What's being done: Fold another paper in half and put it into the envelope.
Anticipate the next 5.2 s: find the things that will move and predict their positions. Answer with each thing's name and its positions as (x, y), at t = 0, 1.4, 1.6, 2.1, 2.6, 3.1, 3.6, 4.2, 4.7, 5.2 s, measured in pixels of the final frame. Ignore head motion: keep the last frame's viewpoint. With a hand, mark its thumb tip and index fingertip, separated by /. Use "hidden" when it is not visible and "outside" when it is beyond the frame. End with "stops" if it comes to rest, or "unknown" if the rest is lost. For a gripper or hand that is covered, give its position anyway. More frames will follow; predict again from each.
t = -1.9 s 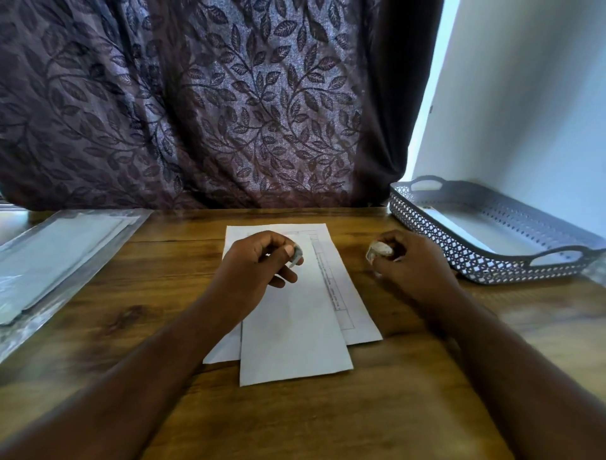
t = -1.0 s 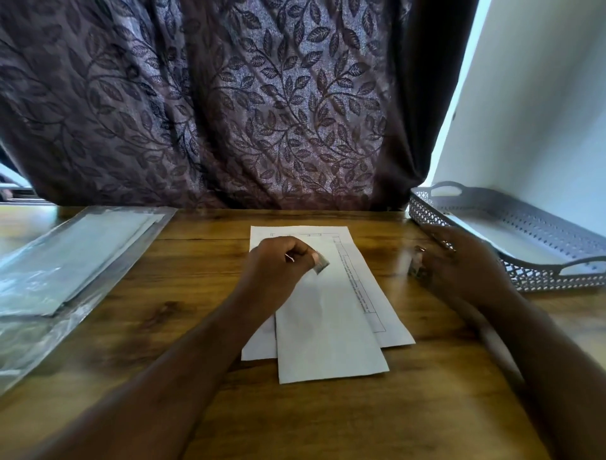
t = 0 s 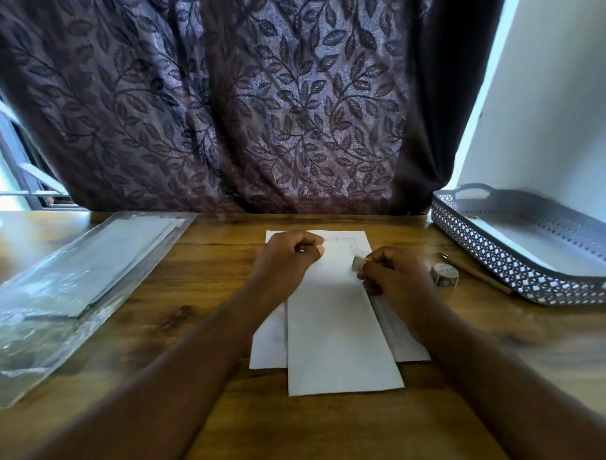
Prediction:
single postage stamp: (359, 264) (367, 280) (364, 289) (360, 288) (357, 289) (360, 290) stops
long white envelope: (336, 318) (366, 380) (366, 381) (365, 381) (363, 382) (365, 382) (364, 378) (367, 382) (369, 384) (371, 386)
left hand: (322, 244)/(323, 239) (349, 288)/(363, 268) (344, 279)/(358, 267) (352, 283)/(352, 274) (356, 282)/(351, 280) (358, 289)/(357, 280) (358, 288)/(350, 284) stops
right hand: (362, 267)/(360, 271) (372, 272)/(374, 283) (363, 282)/(373, 288) (356, 283)/(371, 290) (355, 285)/(370, 291) (367, 282)/(372, 279) (377, 282)/(374, 283) (377, 282)/(374, 280) (373, 282)/(374, 282) (377, 291)/(374, 282)

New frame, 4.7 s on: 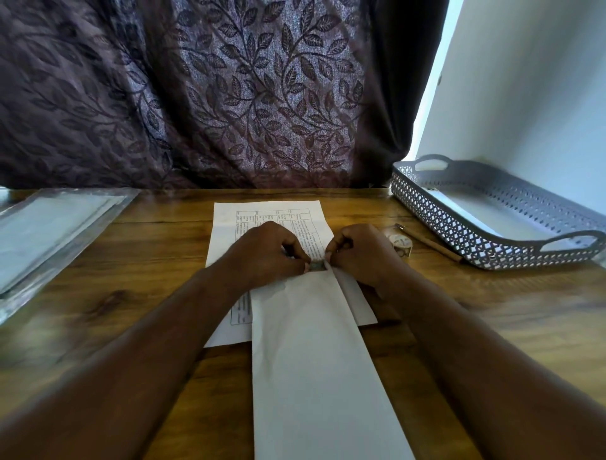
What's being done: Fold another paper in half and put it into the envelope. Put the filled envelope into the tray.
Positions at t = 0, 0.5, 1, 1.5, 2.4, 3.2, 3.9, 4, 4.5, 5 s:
single postage stamp: (317, 266) (317, 266) (315, 267) (308, 257) (333, 216) (283, 170) (454, 134) (486, 141) (435, 179) (429, 187)
long white envelope: (316, 359) (318, 360) (316, 356) (313, 344) (320, 309) (302, 247) (497, 184) (523, 188) (472, 206) (457, 208)
left hand: (308, 265)/(307, 261) (307, 264)/(307, 259) (306, 265)/(306, 254) (303, 252)/(298, 249) (302, 223)/(313, 224) (276, 212)/(277, 209) (441, 253)/(445, 248) (488, 268)/(488, 262) (536, 288)/(530, 279) (534, 290)/(530, 282)
right hand: (327, 255)/(328, 255) (331, 265)/(328, 256) (333, 256)/(324, 255) (316, 254)/(318, 245) (348, 212)/(350, 230) (348, 269)/(353, 271) (563, 215)/(555, 207) (582, 207)/(567, 205) (520, 212)/(515, 209) (483, 243)/(497, 228)

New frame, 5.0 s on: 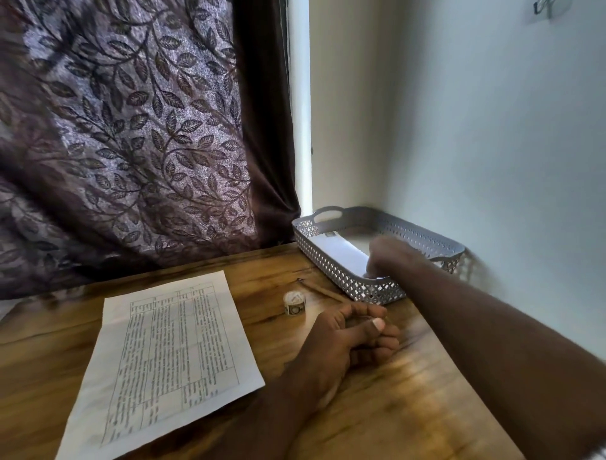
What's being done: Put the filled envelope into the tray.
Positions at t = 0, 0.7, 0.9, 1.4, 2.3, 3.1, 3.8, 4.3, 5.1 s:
printed sheet of paper: (165, 353) (165, 353) (165, 353) (169, 352) (161, 376) (163, 392) (168, 399) (165, 405) (121, 431)
left hand: (382, 324)/(384, 316) (313, 313)/(320, 303) (226, 324)/(237, 313) (84, 340)/(92, 337) (76, 320)/(79, 321) (63, 315)/(85, 322) (108, 322)/(112, 323) (109, 327)/(113, 327) (141, 311)/(148, 306)
right hand: (366, 281)/(376, 264) (309, 250)/(308, 250) (241, 308)/(233, 298) (175, 349)/(178, 320) (207, 297)/(205, 291) (219, 286)/(204, 299) (168, 300)/(173, 288) (175, 310)/(184, 315) (163, 308)/(163, 312)

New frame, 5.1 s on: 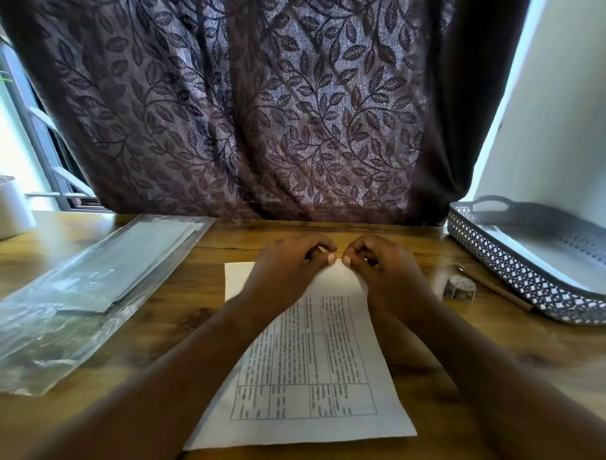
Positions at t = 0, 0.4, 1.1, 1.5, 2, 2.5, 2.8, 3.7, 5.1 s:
printed sheet of paper: (303, 346) (325, 340) (331, 307) (330, 297) (331, 309) (340, 316) (340, 319) (306, 308) (327, 285)
left hand: (332, 252)/(334, 249) (306, 258)/(305, 261) (269, 233)/(267, 240) (276, 251)/(284, 242) (285, 263)/(290, 255) (308, 264)/(311, 266) (308, 264)/(312, 266) (333, 257)/(334, 249) (272, 243)/(272, 237)
right hand: (346, 255)/(346, 258) (365, 253)/(364, 257) (377, 265)/(373, 258) (386, 260)/(378, 255) (377, 266)/(374, 249) (342, 259)/(338, 256) (340, 263)/(337, 269) (346, 262)/(345, 263) (379, 263)/(378, 259)

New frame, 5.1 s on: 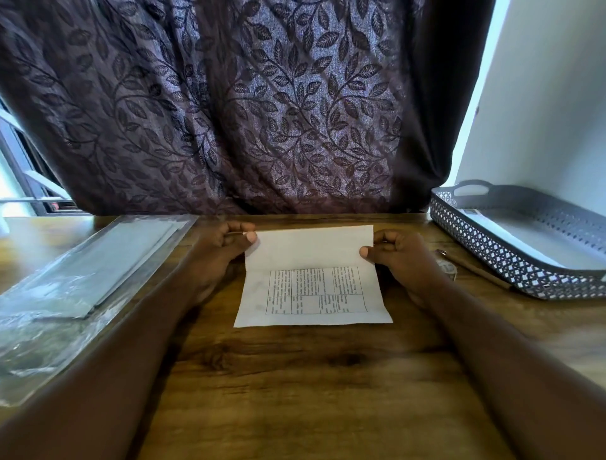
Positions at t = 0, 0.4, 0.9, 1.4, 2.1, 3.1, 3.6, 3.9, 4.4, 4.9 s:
printed sheet of paper: (312, 276) (311, 266) (310, 270) (309, 278) (317, 287) (290, 279) (300, 279) (310, 273) (311, 271) (304, 247)
left hand: (254, 237)/(255, 232) (260, 253)/(270, 239) (243, 238)/(263, 245) (272, 259)/(274, 249) (298, 255)/(299, 253) (293, 237)/(296, 230) (285, 245)/(287, 249) (261, 242)/(265, 249) (252, 238)/(255, 246) (257, 244)/(264, 232)
right hand: (362, 252)/(361, 247) (363, 254)/(360, 238) (374, 248)/(358, 252) (355, 258)/(355, 241) (323, 252)/(325, 258) (337, 248)/(338, 250) (348, 247)/(347, 249) (361, 244)/(361, 245) (364, 245)/(365, 247) (380, 229)/(364, 236)

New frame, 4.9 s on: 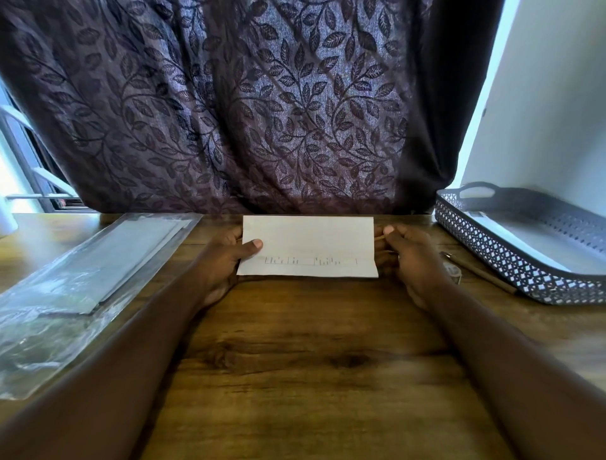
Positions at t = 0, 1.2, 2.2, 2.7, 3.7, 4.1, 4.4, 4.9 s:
printed sheet of paper: (308, 247) (336, 227) (338, 239) (313, 235) (293, 234) (298, 234) (315, 242) (317, 272)
left hand: (261, 244)/(268, 232) (296, 247)/(293, 230) (301, 259)/(300, 239) (268, 232)/(271, 228) (273, 225)/(268, 215) (238, 217)/(249, 218) (264, 239)/(264, 231) (280, 255)/(274, 252)
right hand: (384, 231)/(369, 237) (344, 238)/(337, 231) (378, 225)/(369, 226) (364, 241)/(353, 244) (342, 250)/(333, 243) (347, 248)/(336, 244) (368, 237)/(360, 235) (367, 261)/(369, 242)

